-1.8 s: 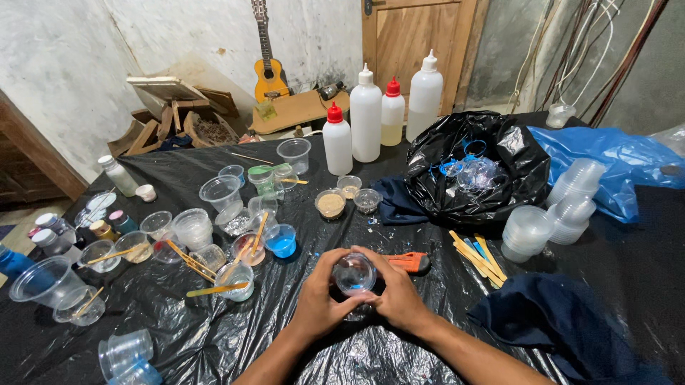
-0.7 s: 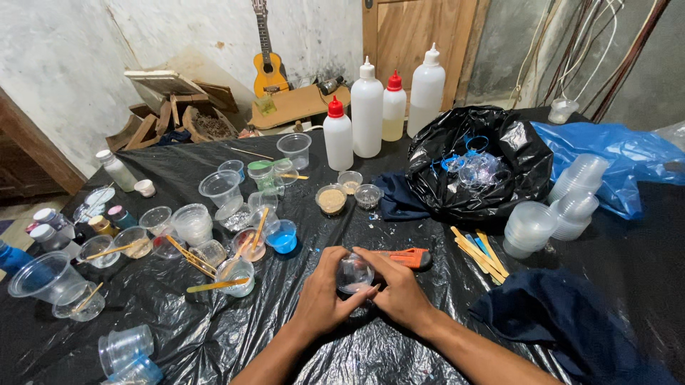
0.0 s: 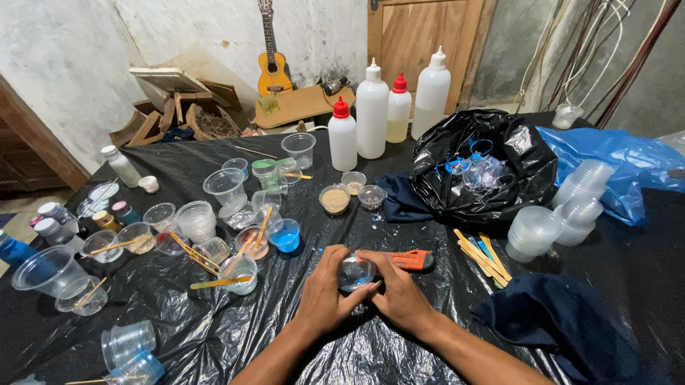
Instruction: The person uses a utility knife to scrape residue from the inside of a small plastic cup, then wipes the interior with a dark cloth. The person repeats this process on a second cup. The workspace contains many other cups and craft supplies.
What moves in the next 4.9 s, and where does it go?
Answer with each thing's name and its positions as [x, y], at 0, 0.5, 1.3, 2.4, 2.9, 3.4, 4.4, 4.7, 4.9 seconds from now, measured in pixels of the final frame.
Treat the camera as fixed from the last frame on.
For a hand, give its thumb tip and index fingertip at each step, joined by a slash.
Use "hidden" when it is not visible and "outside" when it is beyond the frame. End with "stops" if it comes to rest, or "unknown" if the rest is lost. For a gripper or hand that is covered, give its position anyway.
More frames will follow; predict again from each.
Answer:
left hand: [373, 285]/[353, 256] [371, 283]/[351, 252] [370, 281]/[341, 249] [360, 278]/[338, 251] [364, 277]/[337, 250] [361, 277]/[335, 248] [359, 279]/[348, 251] [366, 278]/[346, 257] [365, 277]/[344, 264]
right hand: [369, 288]/[359, 256] [368, 292]/[352, 257] [362, 294]/[363, 241] [355, 299]/[354, 254] [357, 295]/[357, 249] [360, 293]/[352, 252] [360, 293]/[351, 263] [360, 291]/[357, 247] [358, 295]/[354, 246]

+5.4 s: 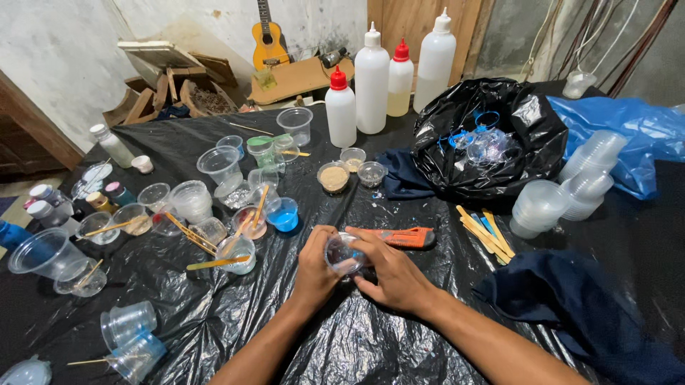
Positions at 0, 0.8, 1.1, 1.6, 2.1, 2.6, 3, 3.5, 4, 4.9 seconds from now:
left hand: [360, 257]/[337, 247] [358, 255]/[336, 247] [365, 261]/[339, 245] [359, 265]/[341, 223] [356, 264]/[347, 233] [355, 266]/[349, 237] [354, 263]/[347, 227] stops
right hand: [354, 280]/[346, 242] [356, 273]/[342, 250] [359, 271]/[350, 249] [359, 272]/[346, 240] [359, 269]/[350, 246] [357, 272]/[350, 248] [356, 274]/[345, 246] [357, 277]/[350, 256] [358, 275]/[349, 248] [352, 273]/[347, 246]

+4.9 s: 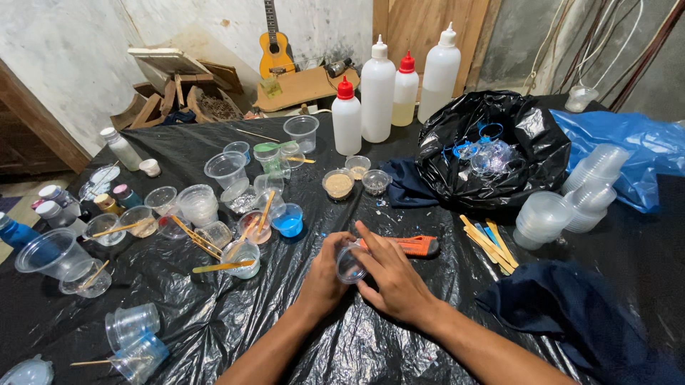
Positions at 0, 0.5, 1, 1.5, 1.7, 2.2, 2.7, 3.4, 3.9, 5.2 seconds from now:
right hand: [357, 280]/[353, 252] [361, 280]/[351, 251] [361, 280]/[351, 250] [347, 293]/[355, 257] [348, 286]/[353, 251] [347, 286]/[349, 259] [349, 288]/[353, 267] [355, 277]/[356, 262] [356, 277]/[355, 265] [357, 272]/[360, 249]

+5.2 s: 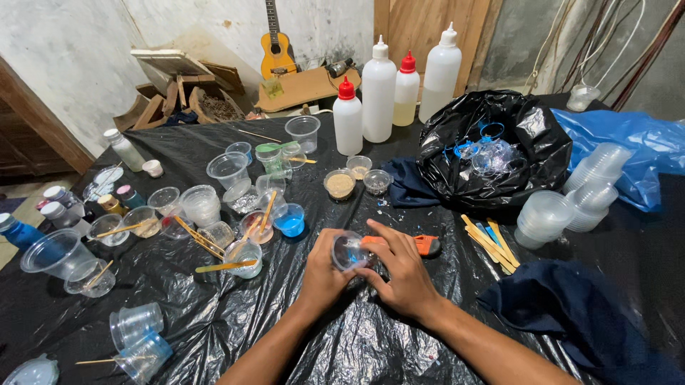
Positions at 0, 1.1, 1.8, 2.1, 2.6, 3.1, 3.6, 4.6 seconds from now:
right hand: [358, 271]/[362, 248] [354, 282]/[355, 251] [355, 278]/[357, 239] [355, 280]/[355, 240] stops

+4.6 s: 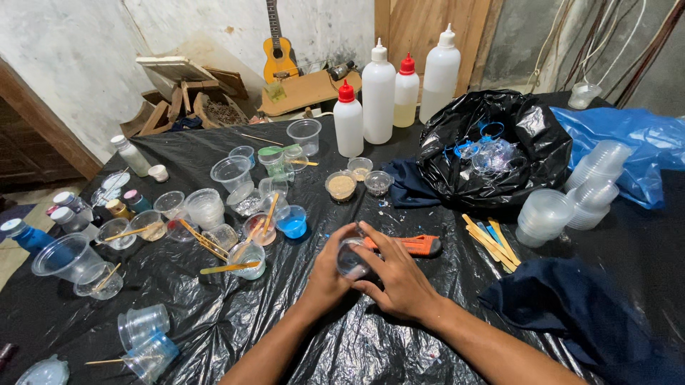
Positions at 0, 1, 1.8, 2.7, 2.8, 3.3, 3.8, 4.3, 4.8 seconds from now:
left hand: [362, 268]/[354, 227] [363, 271]/[363, 235] [366, 274]/[359, 238] [370, 271]/[363, 238] [370, 271]/[364, 239] [362, 264]/[358, 227] [367, 264]/[347, 219] [368, 269]/[349, 222] [363, 268]/[353, 224]

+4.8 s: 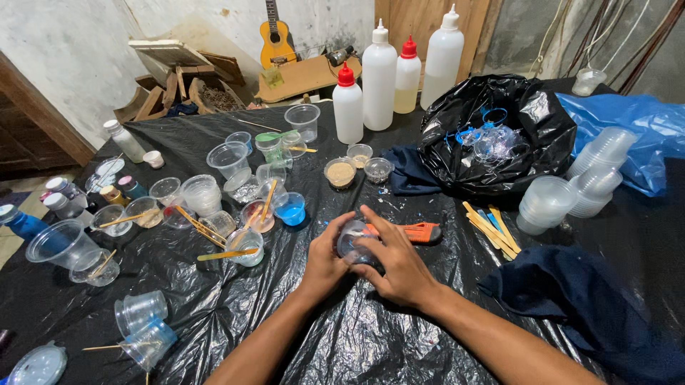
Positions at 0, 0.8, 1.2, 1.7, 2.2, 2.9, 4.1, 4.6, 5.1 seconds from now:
small clear plastic cup with blue residue: [355, 243] [361, 241] [355, 239] [355, 239] [356, 237] [369, 237] [503, 106] [478, 95] [365, 240]
left hand: [362, 254]/[352, 211] [364, 254]/[359, 218] [363, 252]/[355, 217] [360, 252]/[349, 216] [360, 247]/[350, 209] [363, 248]/[361, 221] [374, 254]/[369, 259] [366, 252]/[371, 244] [372, 261]/[336, 212]
right hand: [352, 270]/[356, 245] [359, 250]/[363, 230] [354, 256]/[363, 238] [358, 257]/[362, 249] [375, 239]/[372, 214] [396, 215]/[365, 212] [495, 111]/[516, 76] [496, 85]/[482, 85] [380, 225]/[357, 225]

